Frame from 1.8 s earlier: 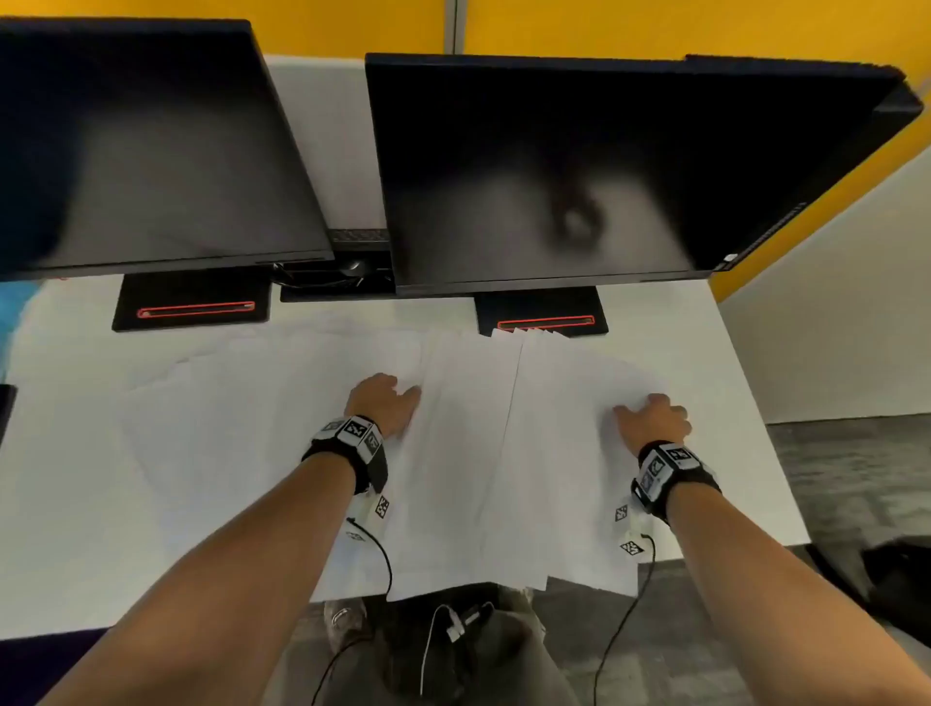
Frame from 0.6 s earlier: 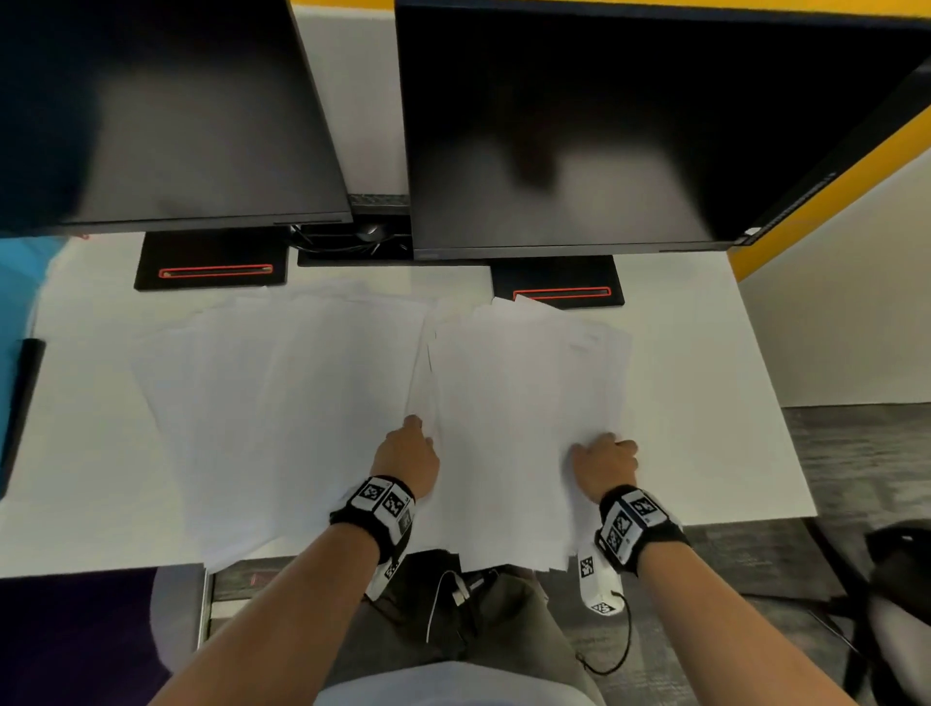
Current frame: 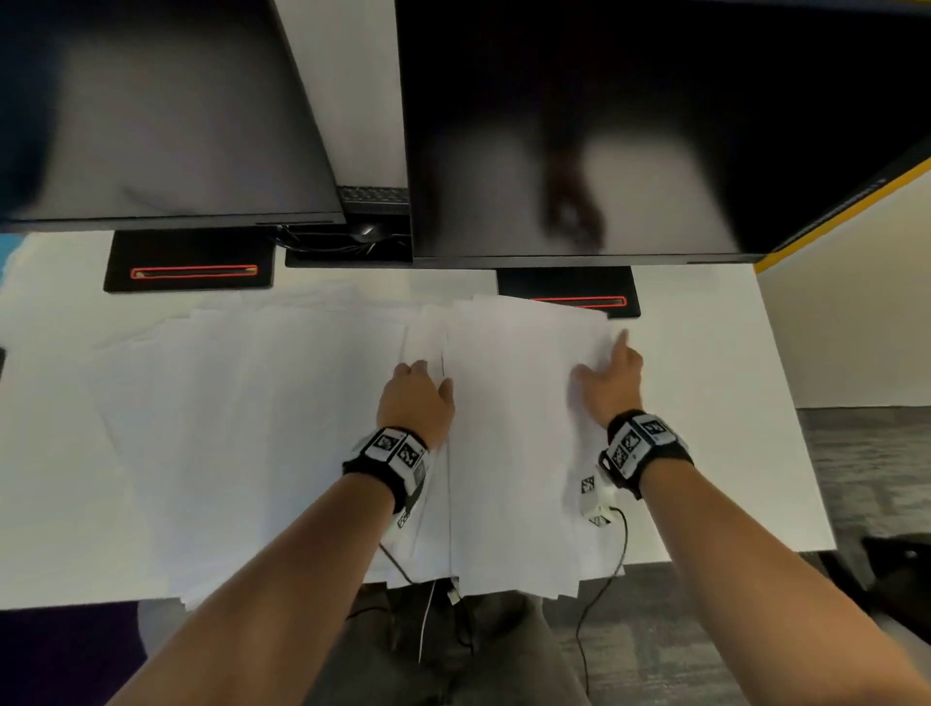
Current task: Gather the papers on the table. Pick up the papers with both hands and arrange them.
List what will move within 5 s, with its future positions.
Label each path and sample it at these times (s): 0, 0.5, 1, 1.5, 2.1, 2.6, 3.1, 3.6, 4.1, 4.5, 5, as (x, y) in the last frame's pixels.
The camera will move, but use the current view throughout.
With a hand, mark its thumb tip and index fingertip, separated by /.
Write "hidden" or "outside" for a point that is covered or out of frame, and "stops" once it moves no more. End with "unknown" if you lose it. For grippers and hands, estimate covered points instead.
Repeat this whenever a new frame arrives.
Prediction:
stack of white paper sheets: (521, 444) (510, 450) (509, 450) (480, 449) (498, 446) (505, 443) (523, 420) (522, 386) (508, 426) (530, 423) (495, 429)
left hand: (445, 379)/(425, 367) (418, 456)/(417, 458) (287, 396)/(210, 395) (382, 412)/(364, 419) (442, 429)/(399, 395) (477, 438)/(430, 424) (473, 419)/(464, 403) (456, 403)/(448, 383) (386, 402)/(323, 396) (386, 395)/(322, 395) (399, 376)/(362, 358)
right hand: (584, 366)/(628, 338) (576, 455)/(615, 444) (551, 446)/(595, 437) (531, 446)/(576, 427) (540, 421)/(574, 410) (528, 448)/(579, 435) (554, 427)/(566, 413) (557, 429)/(568, 394) (545, 431)/(557, 416) (592, 417)/(603, 412) (567, 400)/(585, 385)

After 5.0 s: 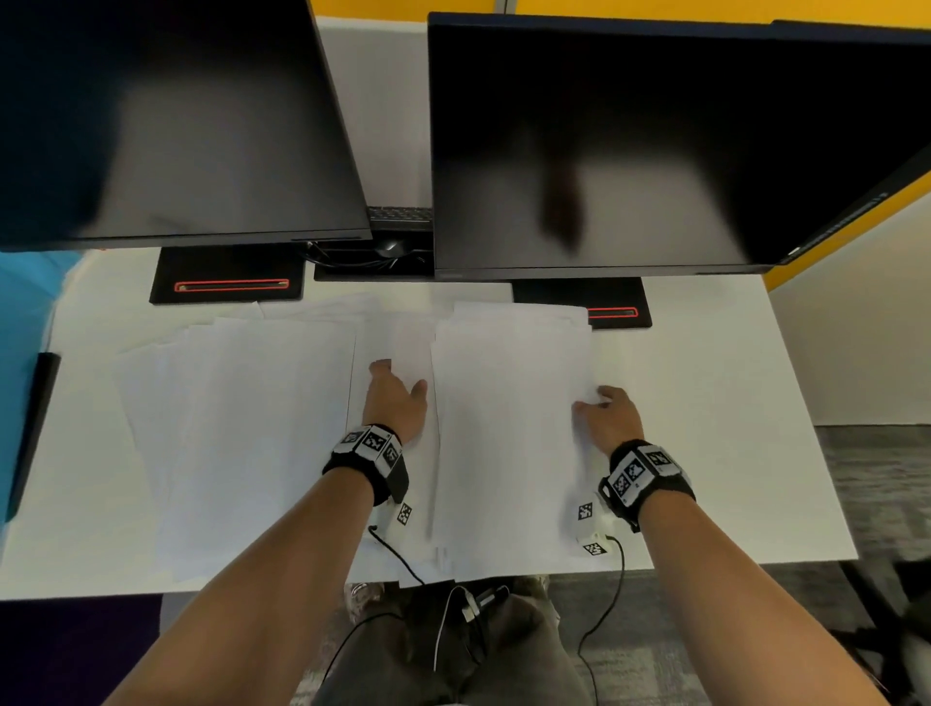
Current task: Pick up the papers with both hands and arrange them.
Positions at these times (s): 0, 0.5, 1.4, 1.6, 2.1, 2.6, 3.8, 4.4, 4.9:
stack of white paper sheets: (512, 434) (495, 446) (495, 445) (496, 442) (499, 390) (525, 348) (463, 432) (448, 449) (462, 446)
left hand: (421, 382)/(385, 365) (433, 409)/(403, 402) (463, 417)/(410, 392) (458, 417)/(415, 391) (413, 391)/(373, 355) (433, 375)/(416, 325) (404, 392)/(384, 379) (380, 403)/(339, 397) (393, 391)/(360, 394)
right hand: (581, 406)/(599, 392) (544, 427)/(573, 427) (509, 413)/(539, 406) (525, 421)/(541, 398) (568, 399)/(584, 374) (589, 361)/(600, 336) (507, 402)/(520, 399) (484, 408)/(499, 404) (492, 410)/(531, 379)

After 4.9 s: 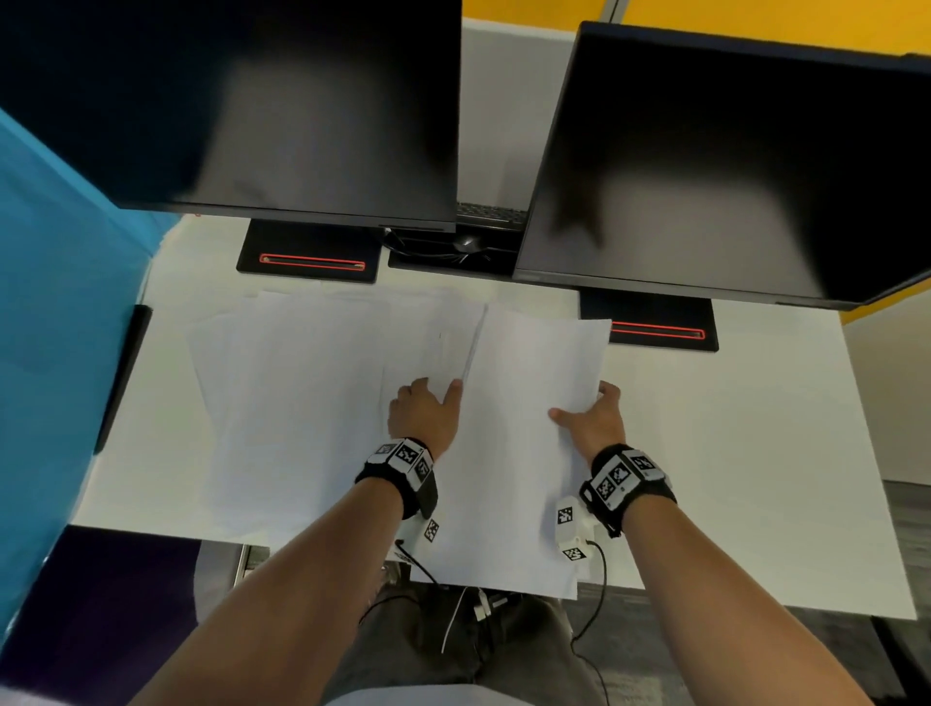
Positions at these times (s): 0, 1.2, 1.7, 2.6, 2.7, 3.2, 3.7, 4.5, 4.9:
stack of white paper sheets: (516, 444) (508, 455) (512, 408) (632, 233) (593, 281) (544, 413) (564, 332) (495, 363) (497, 414)
left hand: (457, 381)/(421, 380) (383, 384)/(328, 369) (362, 404)/(317, 377) (506, 334)/(465, 249) (497, 357)/(477, 297) (491, 418)/(482, 389) (477, 364)/(455, 310) (438, 367)/(419, 349) (343, 399)/(276, 419)
right hand: (551, 412)/(592, 387) (556, 419)/(567, 413) (597, 395)/(603, 390) (695, 324)/(744, 279) (651, 348)/(693, 300) (598, 421)/(614, 380) (639, 372)/(652, 330) (547, 379)/(551, 361) (541, 400)/(558, 399)

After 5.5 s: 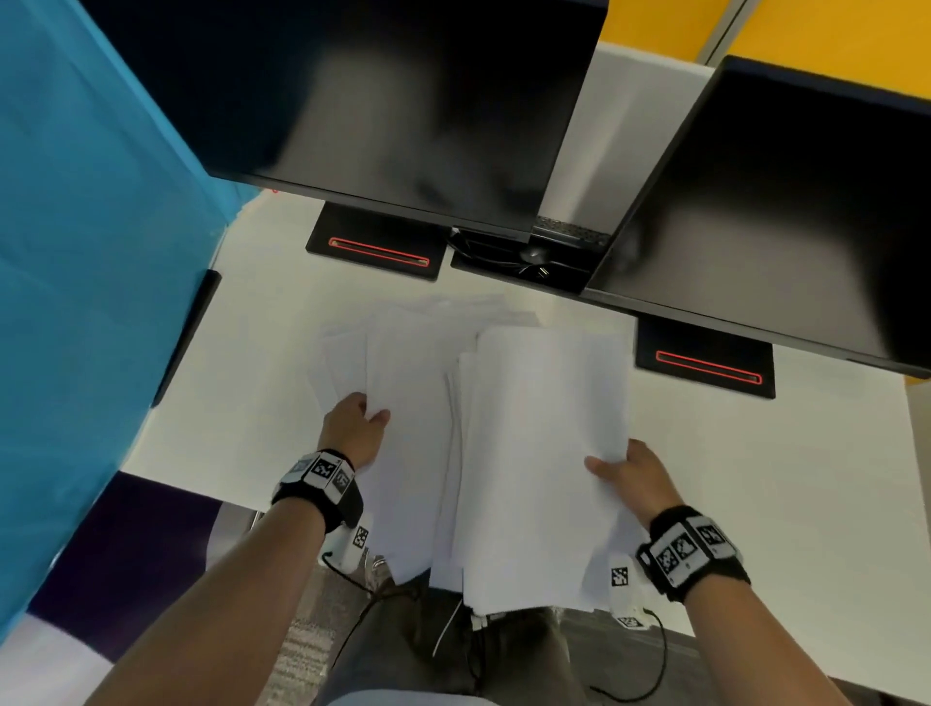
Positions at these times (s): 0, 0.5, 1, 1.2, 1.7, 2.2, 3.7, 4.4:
stack of white paper sheets: (524, 463) (496, 453) (571, 372) (610, 340) (592, 356) (597, 378) (533, 431) (500, 438)
left hand: (384, 408)/(369, 407) (485, 416)/(458, 397) (487, 396)/(482, 357) (503, 366)/(495, 319) (528, 378)/(509, 351) (543, 365)/(527, 335) (396, 390)/(353, 395) (384, 373)/(366, 379)
right hand: (584, 461)/(592, 457) (531, 443)/(564, 436) (603, 438)/(628, 399) (638, 393)/(646, 408) (632, 396)/(652, 380) (635, 396)/(666, 368) (603, 421)/(606, 421) (576, 416)/(580, 412)

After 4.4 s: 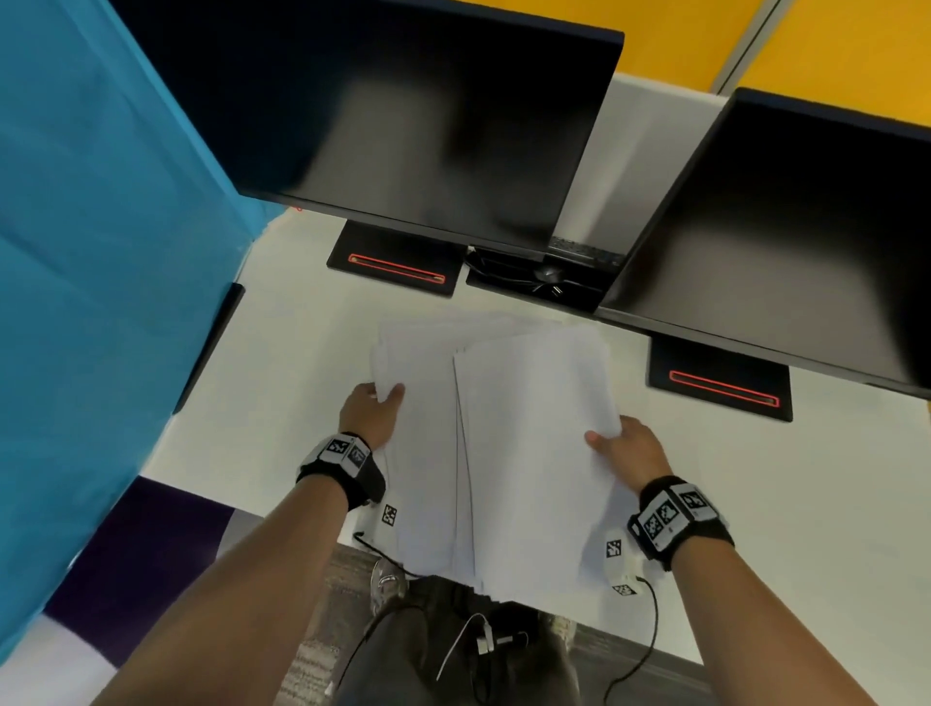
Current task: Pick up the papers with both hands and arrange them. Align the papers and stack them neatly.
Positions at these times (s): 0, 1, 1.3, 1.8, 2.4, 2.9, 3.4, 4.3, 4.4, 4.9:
stack of white paper sheets: (512, 454) (526, 504) (521, 448) (554, 452) (510, 447) (526, 422) (598, 361) (622, 379) (619, 375) (596, 274)
left hand: (399, 387)/(381, 393) (429, 410)/(406, 411) (446, 348)/(436, 358) (427, 382)/(425, 406) (480, 411)/(459, 401) (459, 412)/(455, 386) (511, 377)/(502, 348) (558, 370)/(545, 359) (542, 354)/(529, 346) (518, 324)/(499, 307)
right hand: (589, 434)/(592, 430) (605, 490)/(604, 475) (576, 427)/(590, 413) (638, 455)/(633, 447) (560, 422)/(592, 410) (580, 446)/(590, 421) (656, 410)/(689, 371) (666, 409)/(700, 379) (672, 424)/(690, 395) (695, 416)/(722, 375)

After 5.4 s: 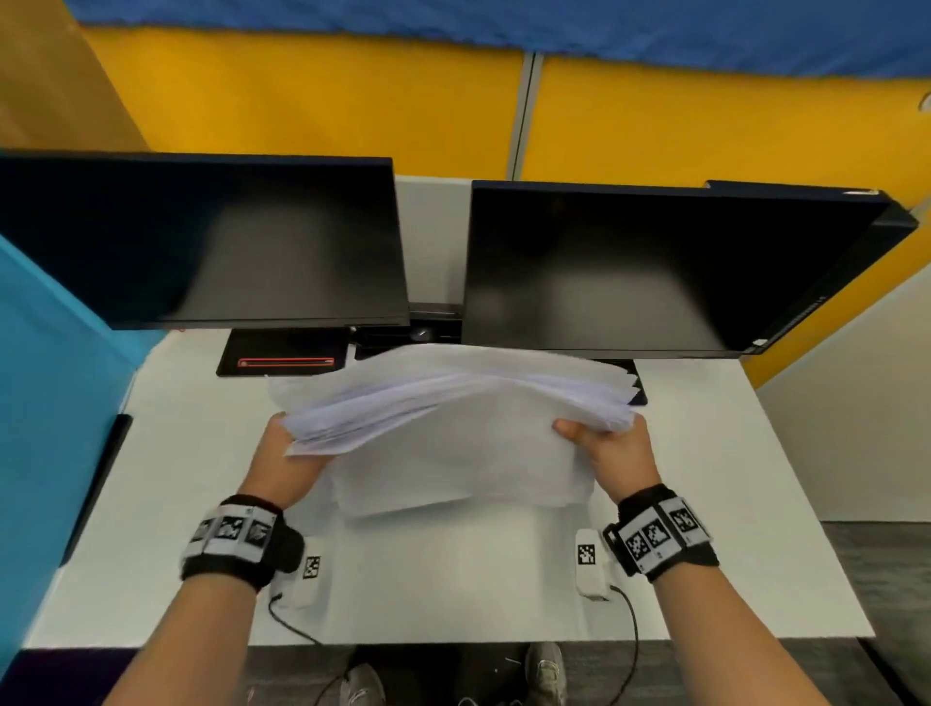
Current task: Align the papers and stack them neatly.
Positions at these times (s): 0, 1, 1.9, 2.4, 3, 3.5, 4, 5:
stack of white paper sheets: (463, 426) (470, 438) (484, 444) (472, 441) (471, 429) stops
left hand: (368, 435)/(350, 400) (387, 433)/(352, 407) (466, 437)/(465, 424) (391, 456)/(377, 421) (381, 447)/(373, 430) (390, 436)/(375, 424) (371, 380)/(357, 398) (396, 445)/(353, 386)
right hand: (557, 426)/(566, 400) (560, 450)/(571, 432) (551, 455)/(559, 443) (564, 432)/(573, 419) (553, 442)/(562, 425) (551, 443)/(561, 426) (584, 405)/(587, 404) (554, 433)/(589, 404)

